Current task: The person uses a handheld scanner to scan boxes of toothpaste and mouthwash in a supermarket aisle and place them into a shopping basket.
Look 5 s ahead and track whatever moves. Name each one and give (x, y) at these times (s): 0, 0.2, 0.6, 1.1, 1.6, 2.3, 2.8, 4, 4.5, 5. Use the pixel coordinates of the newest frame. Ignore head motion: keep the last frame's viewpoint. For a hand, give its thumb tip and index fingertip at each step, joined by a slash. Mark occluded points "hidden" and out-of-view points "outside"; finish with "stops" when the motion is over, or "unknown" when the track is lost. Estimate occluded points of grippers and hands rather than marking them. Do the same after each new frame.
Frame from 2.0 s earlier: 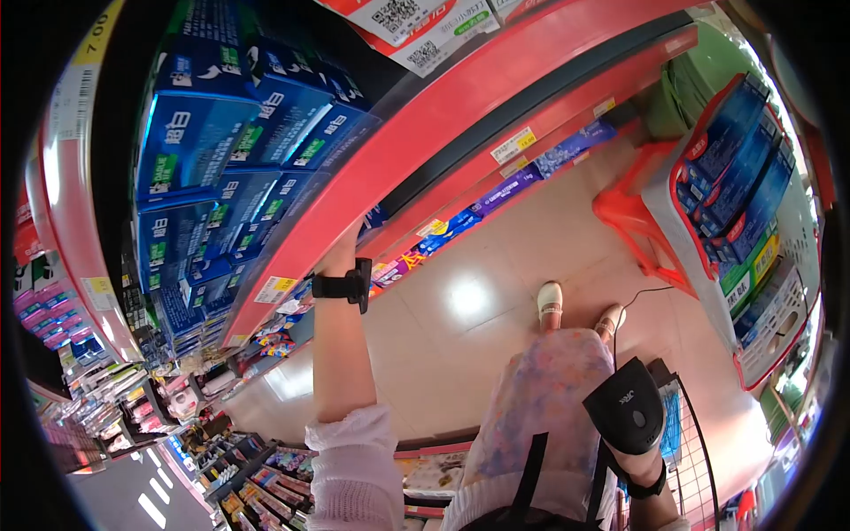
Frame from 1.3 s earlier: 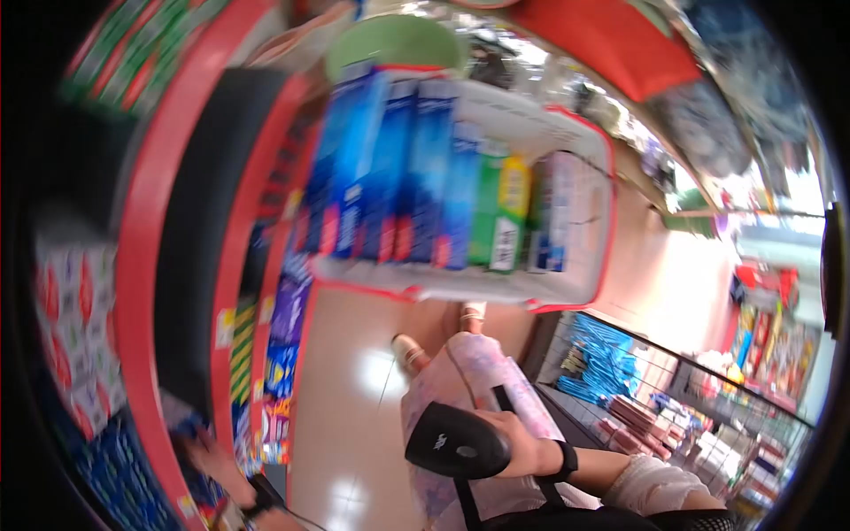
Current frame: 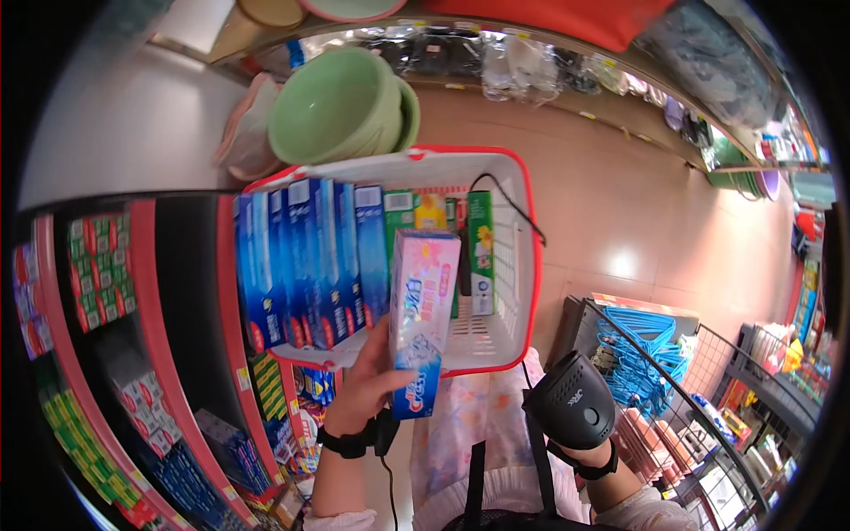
black handheld barcode scanner: (572, 402) (526, 430) (407, 477) (340, 485) (328, 467) (348, 458) (354, 458) (477, 377) (514, 319) (522, 306)
pink and blue Crest toothpaste box: (422, 323) (383, 344) (295, 440) (263, 481) (264, 462) hidden hidden hidden hidden hidden
left hand: (408, 372)/(410, 311) (395, 401)/(362, 346) (298, 449)/(280, 445) (271, 478)/(268, 483) (281, 469)/(270, 453) (230, 425)/(223, 422) (227, 414)/(221, 411) (386, 352)/(369, 323) (414, 328)/(415, 316) (422, 335)/(422, 325)
right hand: (540, 421)/(544, 384) (497, 437)/(490, 413) (401, 495)/(393, 453) (346, 500)/(327, 472) (333, 479)/(328, 471) (351, 470)/(341, 463) (356, 475)/(347, 462) (465, 404)/(476, 356) (503, 355)/(505, 321) (510, 329)/(506, 309)

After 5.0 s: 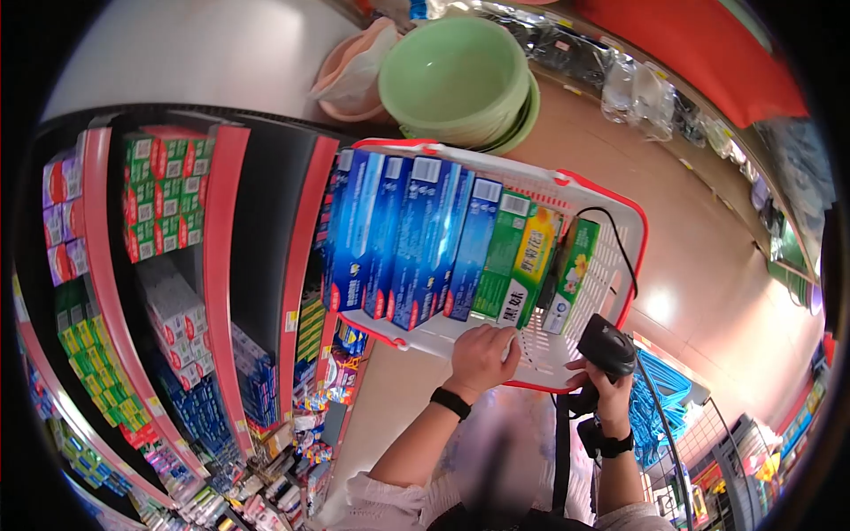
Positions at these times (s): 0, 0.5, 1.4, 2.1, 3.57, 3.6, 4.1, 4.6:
black handheld barcode scanner: (606, 348) (607, 349) (617, 349) (628, 340) (619, 341) (618, 343) (613, 345) (606, 350)
left hand: (510, 340)/(514, 332) (509, 341)/(507, 333) (518, 373)/(511, 363) (519, 373)/(514, 362) (486, 384)/(471, 368) (469, 389)/(447, 375) (252, 506)/(214, 491) (338, 338)/(302, 315)
right hand: (590, 364)/(591, 344) (592, 362)/(591, 347) (605, 355)/(604, 346) (616, 348)/(614, 336) (607, 349)/(605, 340) (606, 349)/(604, 341) (598, 353)/(600, 344) (596, 357)/(596, 350)

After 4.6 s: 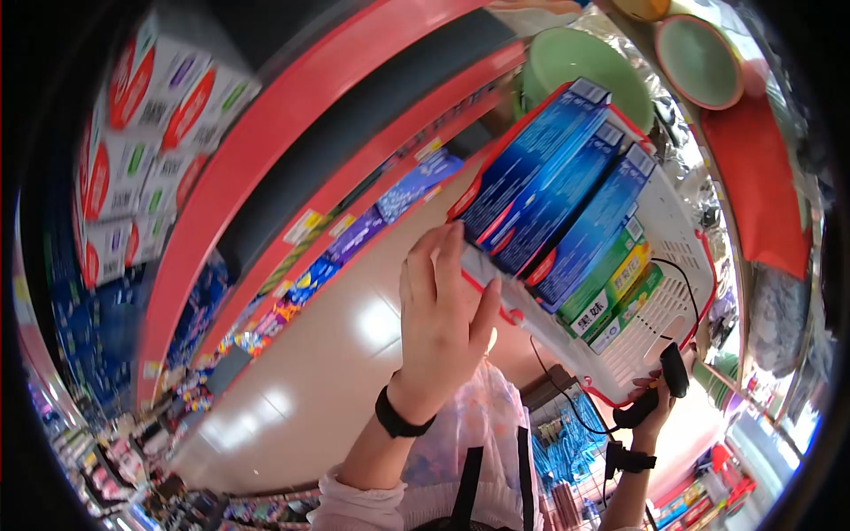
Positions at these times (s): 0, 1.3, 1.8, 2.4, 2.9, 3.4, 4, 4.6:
black handheld barcode scanner: (671, 373) (662, 292) (620, 288) (568, 321) (579, 320) (563, 338) (595, 355) (693, 291)
blue Colgate toothpaste box: (529, 157) (560, 171) (434, 241) hidden hidden hidden hidden hidden
blue Colgate toothpaste box: (594, 228) (594, 228) (594, 228) (594, 228) (594, 228) (594, 228) (594, 228) (624, 235)
left hand: (495, 285)/(464, 224) (550, 231)/(518, 168) (445, 317)/(391, 261) (240, 219)/(232, 219) (223, 219)/(212, 218) (285, 207)/(271, 183) (605, 272)/(601, 198) (605, 273)/(621, 215)
right hand: (665, 376)/(656, 373) (638, 310)/(635, 284) (573, 341)/(590, 281) (532, 366)/(531, 330) (547, 363)/(543, 327) (536, 390)/(537, 339) (564, 397)/(570, 352) (674, 309)/(672, 286)

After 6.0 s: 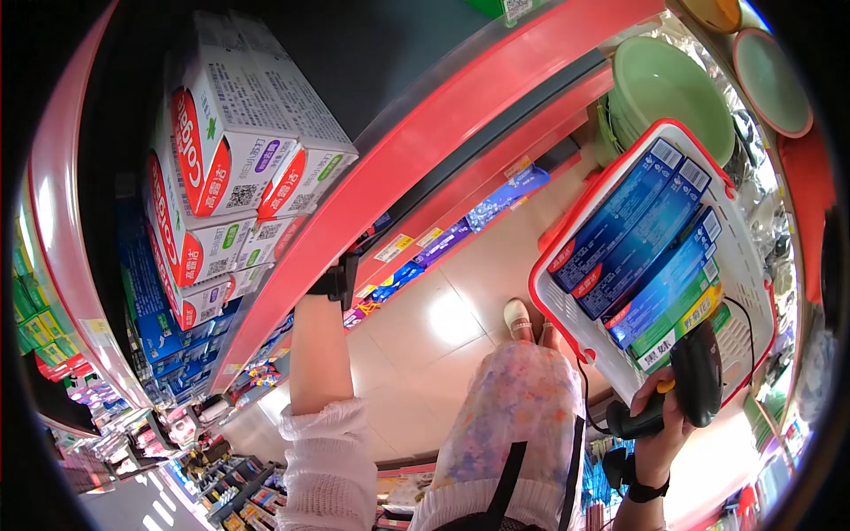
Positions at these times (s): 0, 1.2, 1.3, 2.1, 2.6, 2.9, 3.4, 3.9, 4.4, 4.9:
black handheld barcode scanner: (695, 376) (690, 396) (694, 395) (682, 383) (688, 391) (705, 391) (720, 398) (742, 369) (757, 360) (719, 357)
blue Colgate toothpaste box: (644, 239) (644, 239) (644, 239) (644, 239) (644, 239) (644, 239) (644, 239) (653, 238) (679, 293) (393, 303)
left hand: (327, 198)/(307, 183) (328, 192)/(311, 177) (326, 195)/(306, 179) (368, 234)/(332, 220) (366, 233)/(330, 218) (368, 233)/(329, 219) (653, 280)/(647, 216) (657, 305)/(671, 238) (620, 372)/(642, 293) (414, 321)/(367, 269)
right hand: (674, 394)/(662, 370) (668, 415)/(660, 393) (671, 415)/(664, 395) (664, 402)/(655, 384) (669, 408)/(658, 392) (686, 412)/(673, 391) (700, 420)/(694, 390) (724, 383)/(725, 364) (734, 379)/(724, 357) (702, 377)/(688, 355)

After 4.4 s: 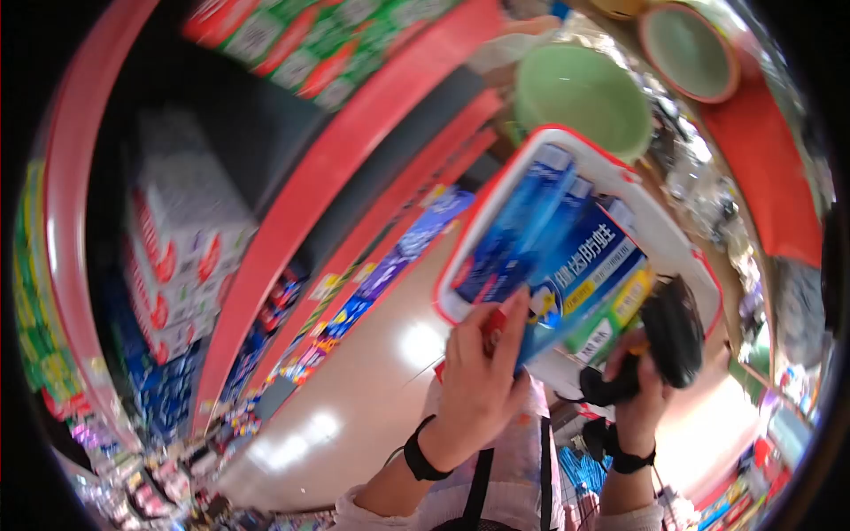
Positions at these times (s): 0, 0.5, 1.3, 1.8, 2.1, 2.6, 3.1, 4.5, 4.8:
black handheld barcode scanner: (671, 333) (613, 339) (554, 364) (555, 371) (593, 370) (635, 368) (639, 359) (529, 382) (514, 387)
blue Colgate toothpaste box: (571, 285) (323, 334) hidden hidden hidden hidden hidden hidden hidden
blue Colgate toothpaste box: (513, 223) (513, 223) (513, 223) (513, 223) (513, 223) (518, 213) (555, 224) (277, 360) (280, 357)
left hand: (521, 367)/(510, 294) (332, 345)/(295, 307) (260, 299)/(254, 294) (272, 301)/(247, 289) (462, 331)/(440, 288) (519, 268)/(491, 244) (561, 279)/(542, 235) (249, 337)/(238, 332) (250, 333)/(239, 329)
right hand: (643, 356)/(630, 337) (593, 360)/(583, 341) (531, 389)/(527, 368) (545, 395)/(542, 374) (566, 395)/(566, 369) (616, 390)/(615, 364) (616, 385)/(625, 357) (506, 411)/(507, 391) (489, 418)/(492, 394)

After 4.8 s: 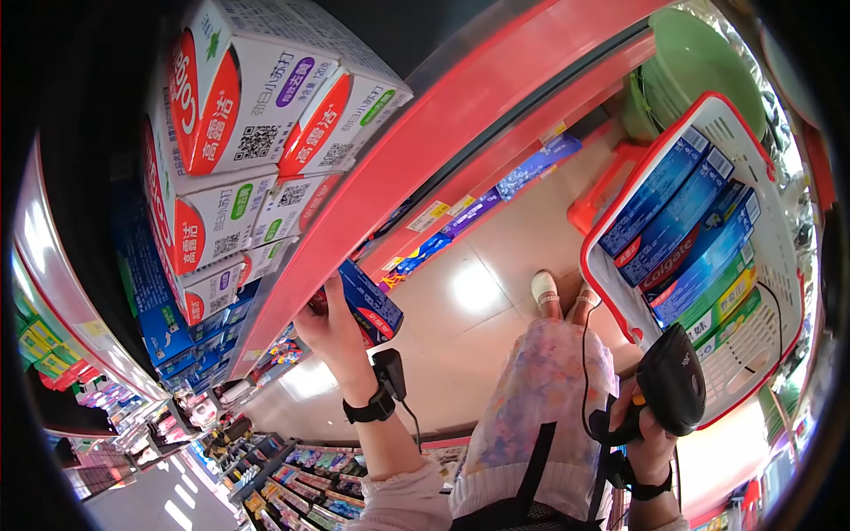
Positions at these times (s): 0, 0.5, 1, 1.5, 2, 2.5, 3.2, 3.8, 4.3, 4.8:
black handheld barcode scanner: (671, 380) (671, 376) (653, 378) (649, 372) (646, 376) (657, 375) (711, 390) (751, 398) (763, 375) (786, 342)
blue Colgate toothpaste box: (365, 303) (363, 303) (354, 299) (336, 296) hidden hidden hidden hidden hidden hidden
blue Colgate toothpaste box: (675, 215) (675, 215) (675, 215) (675, 215) (675, 215) (675, 215) (675, 215) (675, 215) (691, 224) (691, 231)
left hand: (328, 269)/(311, 262) (336, 267)/(320, 252) (388, 325)/(335, 269) (335, 310)/(293, 292) (337, 224)/(313, 235) (352, 240)/(298, 256) (663, 306)/(668, 246) (665, 267)/(664, 228) (674, 289)/(676, 241) (685, 294)/(672, 242)
right hand: (649, 416)/(634, 382) (647, 412)/(632, 379) (623, 412)/(618, 382) (619, 404)/(613, 377) (616, 405)/(610, 380) (631, 409)/(621, 376) (676, 419)/(685, 386) (737, 418)/(737, 387) (748, 394)/(749, 364) (767, 371)/(773, 345)

